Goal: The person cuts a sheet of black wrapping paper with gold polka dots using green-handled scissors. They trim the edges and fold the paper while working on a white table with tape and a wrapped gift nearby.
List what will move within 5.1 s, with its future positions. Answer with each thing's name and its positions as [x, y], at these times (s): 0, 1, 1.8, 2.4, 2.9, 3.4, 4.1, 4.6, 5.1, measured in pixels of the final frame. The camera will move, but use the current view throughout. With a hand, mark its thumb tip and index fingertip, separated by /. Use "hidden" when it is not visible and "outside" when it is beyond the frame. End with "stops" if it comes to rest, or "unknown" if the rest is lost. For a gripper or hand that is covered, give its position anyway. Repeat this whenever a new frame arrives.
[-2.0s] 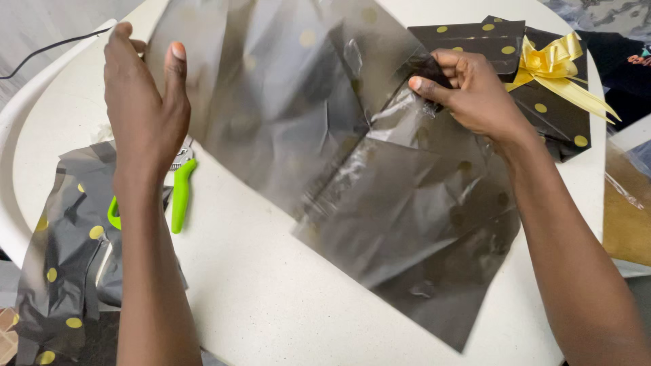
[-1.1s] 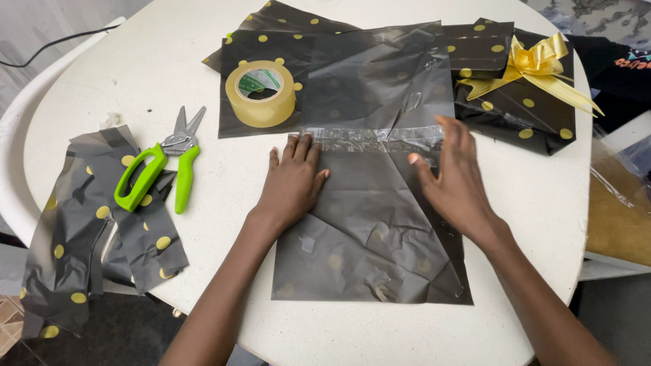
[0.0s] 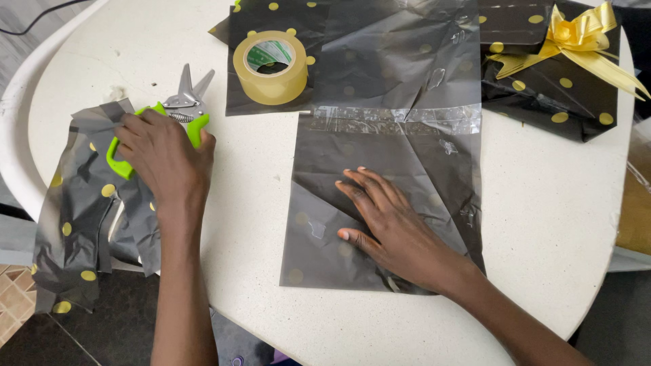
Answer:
large taped sheet of black wrapping paper: [393, 124] [411, 143] [401, 142] [399, 138] [401, 151] [401, 151] [401, 121] [450, 102] [453, 89]
green-handled scissors: [175, 122] [296, 349] [309, 352] [318, 354] outside [300, 359] [323, 282] [358, 256] [374, 242]
left hand: [205, 136]/[161, 128] [290, 339]/[294, 313] outside/[299, 325] outside/[303, 332] outside/[307, 316] [311, 336]/[302, 297] [324, 261]/[314, 229] [361, 248]/[343, 222] [374, 238]/[363, 228]
right hand: [342, 237]/[342, 185] [340, 306]/[342, 279] [348, 242]/[349, 223] [356, 236]/[353, 222] [382, 277]/[329, 281] [421, 305]/[378, 295] [449, 105]/[518, 62] [522, 57]/[562, 22] [530, 48]/[565, 23]

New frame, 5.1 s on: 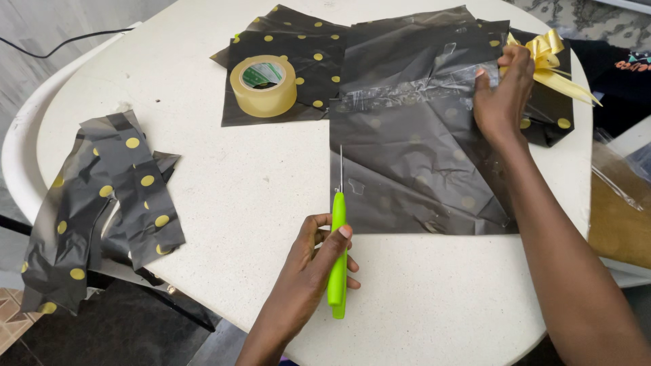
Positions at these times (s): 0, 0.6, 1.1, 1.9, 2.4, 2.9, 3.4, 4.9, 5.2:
large taped sheet of black wrapping paper: [417, 107] [401, 105] [401, 105] [412, 98] [439, 108] [430, 111] [417, 113] [409, 114] [407, 110]
green-handled scissors: [339, 217] [341, 245] [339, 247] [335, 265] [353, 291] [349, 280] [358, 275] [360, 274] [360, 270]
left hand: [345, 228]/[341, 229] [341, 245]/[347, 248] [334, 238]/[345, 254] [339, 273]/[337, 273] [360, 299]/[350, 295] [359, 292]/[347, 281] [373, 291]/[356, 278] [381, 297]/[353, 276] [380, 297]/[350, 271]
right hand: [480, 74]/[504, 53] [423, 250]/[401, 239] [447, 252]/[419, 245] [367, 194]/[370, 192] [370, 198]/[364, 203] [356, 211]/[356, 210] [355, 211]/[354, 221] stops

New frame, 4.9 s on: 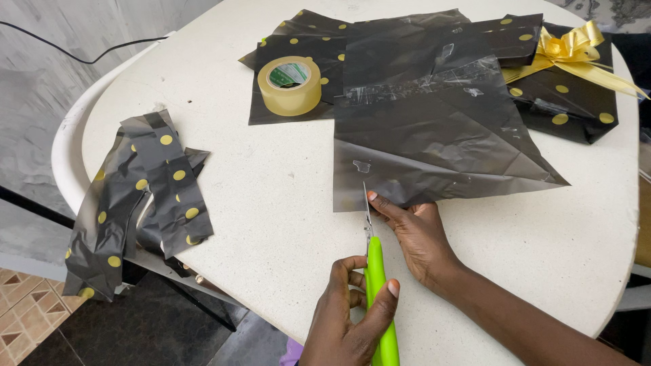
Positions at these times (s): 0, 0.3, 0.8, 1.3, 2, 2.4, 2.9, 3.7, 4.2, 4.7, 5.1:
green-handled scissors: [374, 259] [375, 256] [374, 258] [373, 259] [373, 258] [370, 254] [371, 255] [371, 250] stops
left hand: [394, 280]/[368, 264] [393, 280]/[365, 259] [392, 282]/[364, 259] [392, 286]/[364, 258] [389, 286]/[361, 255] [388, 279]/[356, 251] [388, 280]/[359, 252] [387, 273]/[355, 250] [386, 276]/[354, 249] stops

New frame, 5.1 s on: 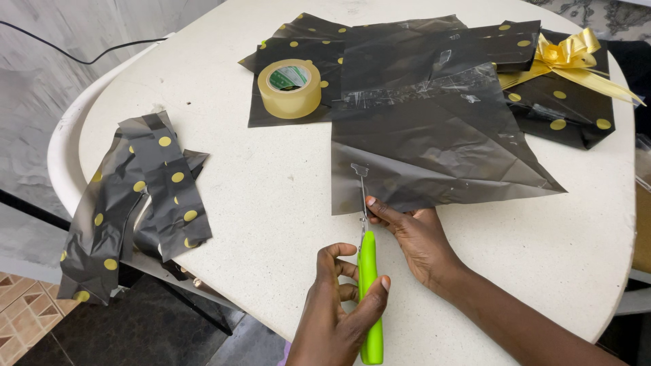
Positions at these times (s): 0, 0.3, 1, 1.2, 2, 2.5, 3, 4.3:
large taped sheet of black wrapping paper: [419, 103] [419, 104] [416, 102] [416, 103] [407, 105] stops
left hand: [384, 277]/[351, 249] [382, 267]/[353, 246] [382, 264]/[352, 244] [381, 266]/[352, 244] [384, 279]/[352, 251] [384, 278]/[352, 250] [383, 277]/[348, 250] [380, 271]/[348, 244]
right hand: [371, 204]/[370, 217] [371, 205]/[370, 216] [388, 188]/[374, 199] [405, 178]/[394, 176] [372, 203]/[381, 187] [369, 206]/[382, 185] [367, 209]/[381, 184] [365, 210]/[382, 187]

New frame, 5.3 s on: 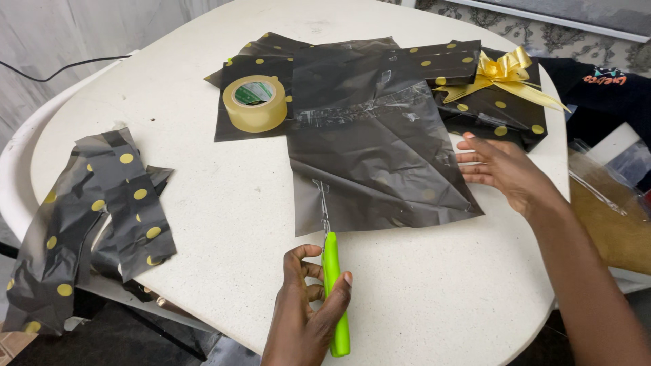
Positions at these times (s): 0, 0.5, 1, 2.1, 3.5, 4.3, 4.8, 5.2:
large taped sheet of black wrapping paper: [366, 119] [378, 118] [389, 119] [383, 115] stops
green-handled scissors: [331, 253] [334, 254] [344, 252] [346, 248] [342, 248] [339, 240] stops
left hand: [347, 269]/[319, 252] [351, 267]/[320, 251] [359, 271]/[331, 250] [360, 268]/[335, 248] [357, 270]/[330, 246] [353, 254]/[331, 239] stops
right hand: [468, 136]/[460, 150] [463, 130]/[468, 133] [481, 138]/[501, 125] [377, 200]/[362, 201] [372, 203]/[363, 199] [370, 204]/[359, 203] stops

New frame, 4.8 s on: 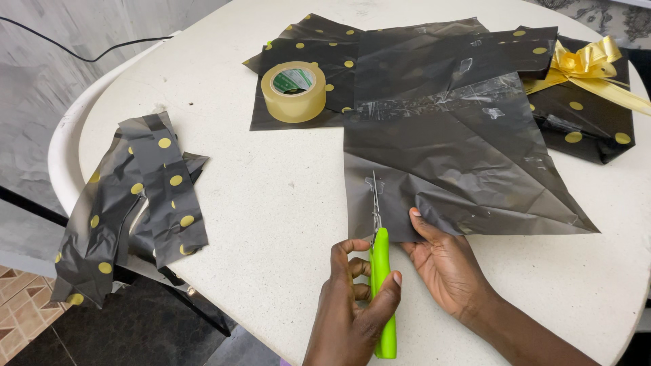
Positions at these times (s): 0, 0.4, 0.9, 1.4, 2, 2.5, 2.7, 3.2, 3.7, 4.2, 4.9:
large taped sheet of black wrapping paper: [437, 110] [437, 109] [434, 111] [434, 111] [431, 113] [431, 114] [431, 113] [428, 113] [430, 114] [422, 115] [423, 116]
green-handled scissors: [380, 250] [381, 250] [377, 245] [378, 245] [375, 243] [375, 241] [374, 241] [371, 238] [372, 232] stops
left hand: [395, 272]/[366, 243] [396, 273]/[366, 246] [393, 265]/[365, 244] [392, 266]/[363, 249] [390, 262]/[363, 254] [387, 260]/[362, 249] [389, 259]/[362, 248] [385, 255]/[361, 254] [385, 248]/[362, 248] stops
right hand: [417, 209]/[404, 204] [417, 211]/[403, 209] [415, 214]/[401, 218] [414, 214]/[398, 216] [411, 217]/[397, 215] [412, 218]/[397, 214] [410, 219]/[397, 219] [409, 220]/[398, 222] [409, 220]/[396, 218] [446, 197]/[428, 192] [457, 205]/[444, 200]

